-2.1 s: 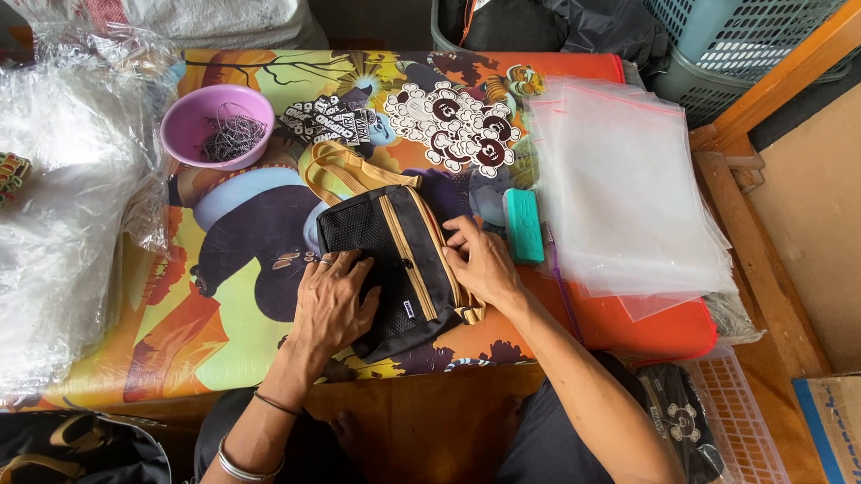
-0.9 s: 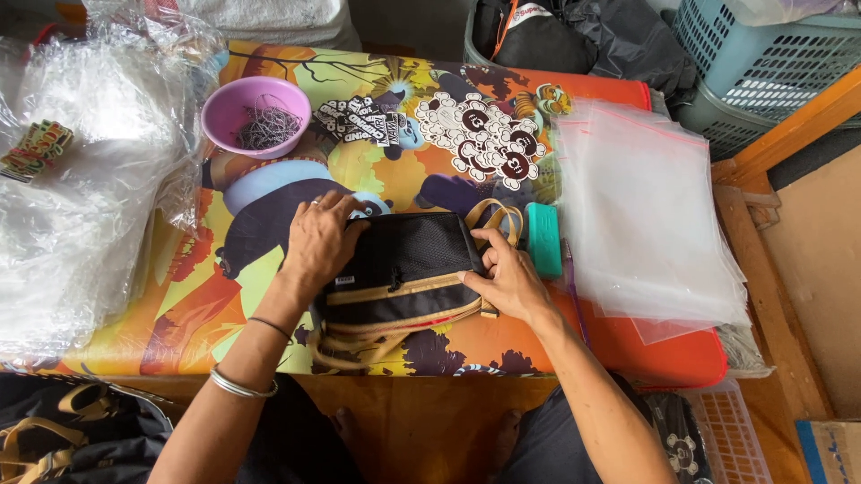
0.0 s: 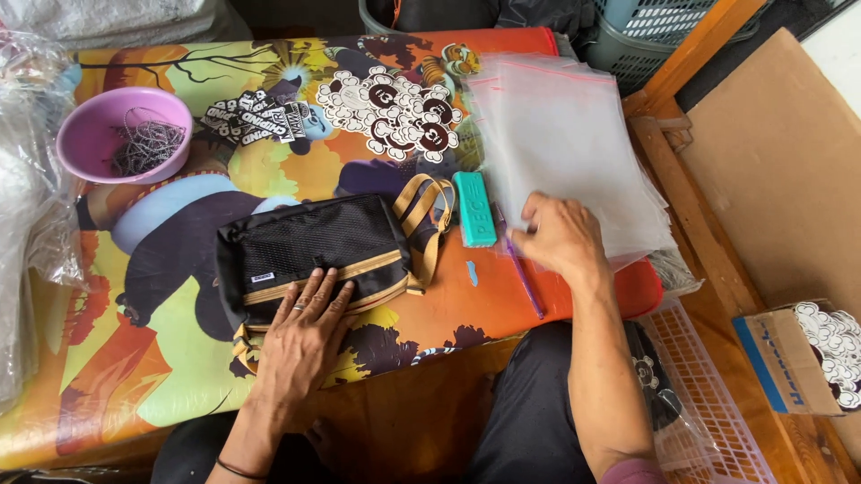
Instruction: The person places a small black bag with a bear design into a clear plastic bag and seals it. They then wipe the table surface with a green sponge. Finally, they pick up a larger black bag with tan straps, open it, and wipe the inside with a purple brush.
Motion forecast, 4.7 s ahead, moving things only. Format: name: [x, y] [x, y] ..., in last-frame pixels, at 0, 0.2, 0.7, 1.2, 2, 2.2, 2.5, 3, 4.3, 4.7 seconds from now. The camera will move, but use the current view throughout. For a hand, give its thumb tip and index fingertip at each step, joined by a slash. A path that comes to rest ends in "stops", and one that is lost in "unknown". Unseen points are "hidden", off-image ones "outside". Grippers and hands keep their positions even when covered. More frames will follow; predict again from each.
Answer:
black bag with tan straps: [316, 261] [313, 262] [300, 269] [306, 268] [303, 270] [302, 270] [303, 269] [313, 269] [316, 262] [315, 262]
purple toothbrush: [519, 266] [516, 272] [461, 251] [428, 270] [257, 289] [248, 272] [261, 219] [379, 212] [321, 316] [402, 295]
left hand: [354, 318]/[352, 282] [350, 316]/[350, 286] [334, 335]/[312, 307] [336, 352]/[314, 312] [333, 364]/[298, 326] [333, 365]/[299, 326] [334, 365]/[300, 327] [334, 364]/[303, 325] [271, 313]/[256, 274] [270, 329]/[256, 275]
right hand: [512, 232]/[525, 222] [512, 268]/[517, 249] [493, 275]/[481, 250] [471, 300]/[444, 271] [304, 272]/[284, 263] [296, 256]/[277, 249] [302, 226]/[283, 213] [399, 226]/[381, 205] [374, 344]/[337, 315] [435, 339]/[404, 301]

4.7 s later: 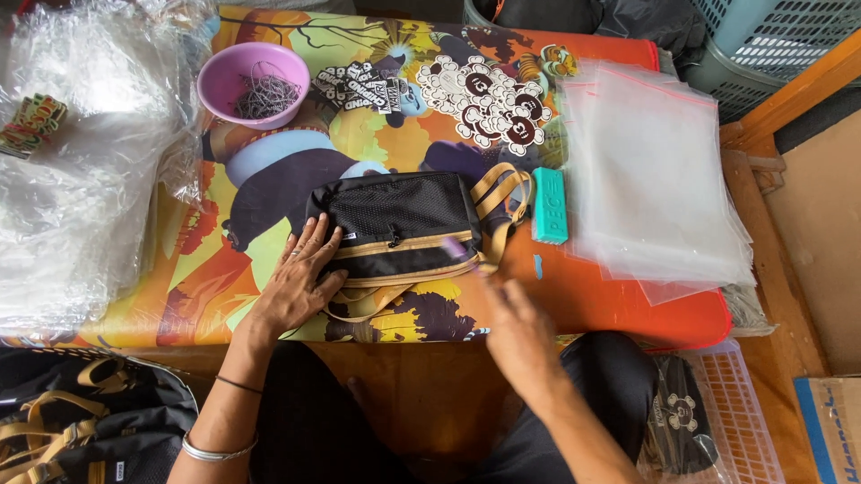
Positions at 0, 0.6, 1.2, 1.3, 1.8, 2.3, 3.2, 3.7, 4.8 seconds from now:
purple toothbrush: [479, 269] [451, 261] [488, 271] [487, 273] [408, 304] [391, 264] [400, 221] [383, 233] [364, 211]
left hand: [347, 277]/[342, 227] [354, 279]/[348, 226] [349, 274]/[348, 226] [353, 275]/[348, 226] [356, 277]/[347, 224] [360, 285]/[320, 209] [357, 285]/[347, 239] [356, 288]/[338, 235] [359, 288]/[291, 202]
right hand: [496, 318]/[474, 277] [490, 295]/[472, 260] [514, 320]/[492, 274] [507, 321]/[489, 277] [447, 324]/[429, 307] [425, 282]/[406, 275] [423, 240]/[416, 237] [410, 241]/[402, 244] [390, 216]/[385, 214]

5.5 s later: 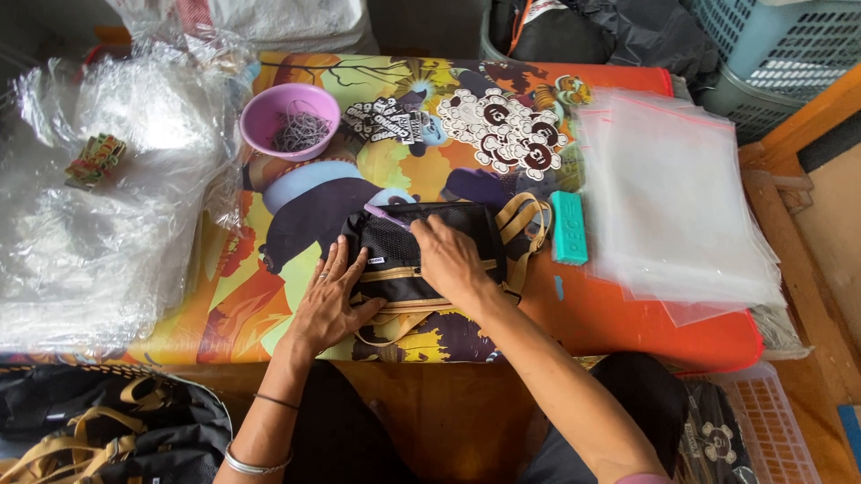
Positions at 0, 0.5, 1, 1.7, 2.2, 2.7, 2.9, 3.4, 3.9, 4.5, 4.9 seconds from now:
black bag with tan straps: [422, 255] [426, 255] [420, 256] [422, 257] [422, 255] [424, 240] [424, 233] stops
purple toothbrush: [406, 225] [537, 219] [542, 224] [549, 313] [607, 271] [626, 294] stops
left hand: [385, 308]/[366, 250] [409, 303]/[399, 234] [477, 294]/[466, 243] [477, 293]/[464, 242] [483, 326]/[467, 261] [437, 260]/[442, 260] [440, 245]/[440, 245] [452, 244]/[452, 243] [455, 234]/[455, 233] [448, 320]/[431, 305] [402, 429]/[408, 378]
right hand: [431, 250]/[418, 233] [552, 241]/[544, 231] [555, 252]/[548, 249] [561, 315]/[553, 323] [614, 302]/[609, 285] [572, 308]/[562, 304] [491, 306]/[464, 284] [466, 296]/[451, 272] [452, 312]/[437, 294] [522, 314]/[497, 311] [528, 306]/[517, 298]

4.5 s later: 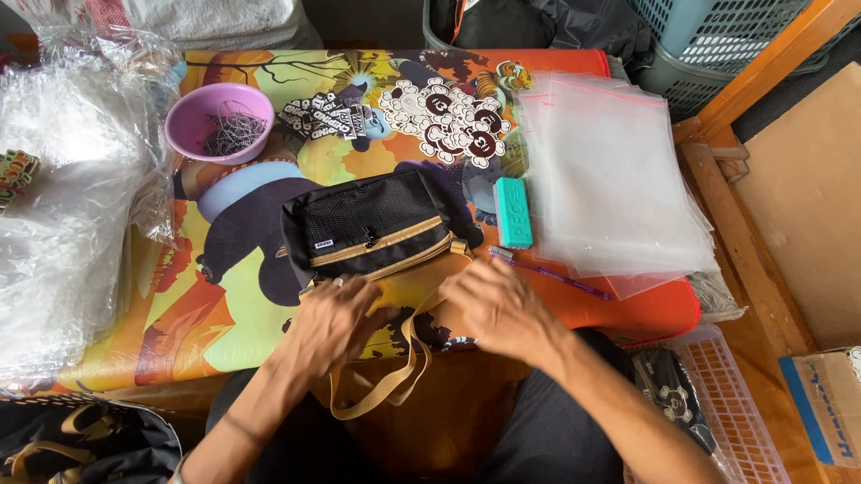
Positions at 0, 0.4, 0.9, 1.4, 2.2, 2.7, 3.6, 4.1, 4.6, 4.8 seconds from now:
black bag with tan straps: [366, 227] [367, 228] [372, 235] [396, 217] stops
left hand: [393, 313]/[377, 300] [361, 426]/[362, 375] [313, 379]/[292, 357] [362, 274]/[370, 247] [388, 278]/[382, 284] [381, 285]/[372, 271] [398, 259]/[395, 258] [402, 261]/[403, 263] [418, 268]/[408, 255] [422, 272]/[404, 262]
right hand: [464, 300]/[439, 299] [473, 291]/[463, 284] [506, 281]/[513, 279] [474, 328]/[480, 323] [455, 263]/[462, 263] [451, 267]/[457, 271] [444, 256]/[448, 260] [445, 247]/[455, 255] [439, 246]/[442, 235] [444, 248]/[443, 233]

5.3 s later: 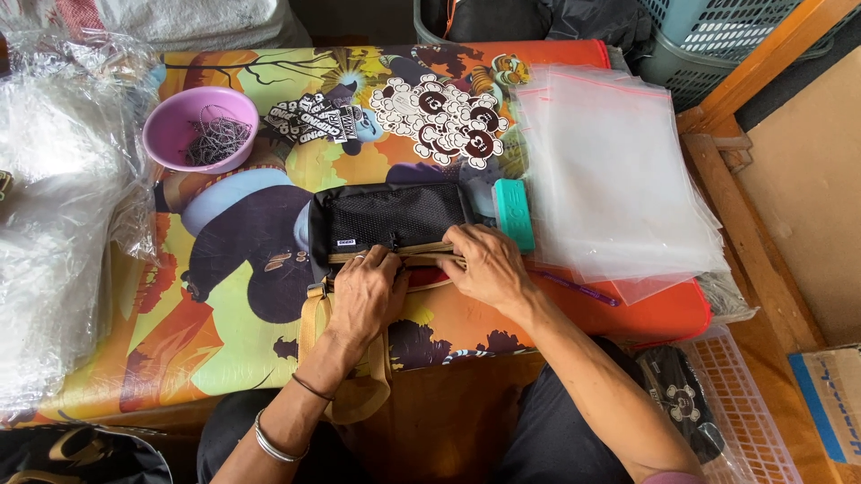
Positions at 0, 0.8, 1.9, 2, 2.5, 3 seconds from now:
left hand: [407, 276]/[396, 271] [385, 273]/[383, 259] [369, 266]/[372, 260] [368, 263]/[372, 261] [364, 262]/[376, 254] [366, 282]/[361, 265]
right hand: [450, 261]/[450, 247] [462, 259]/[458, 245] [454, 255]/[450, 241] [447, 258]/[443, 243] [448, 254]/[441, 240] [418, 290]/[425, 282]

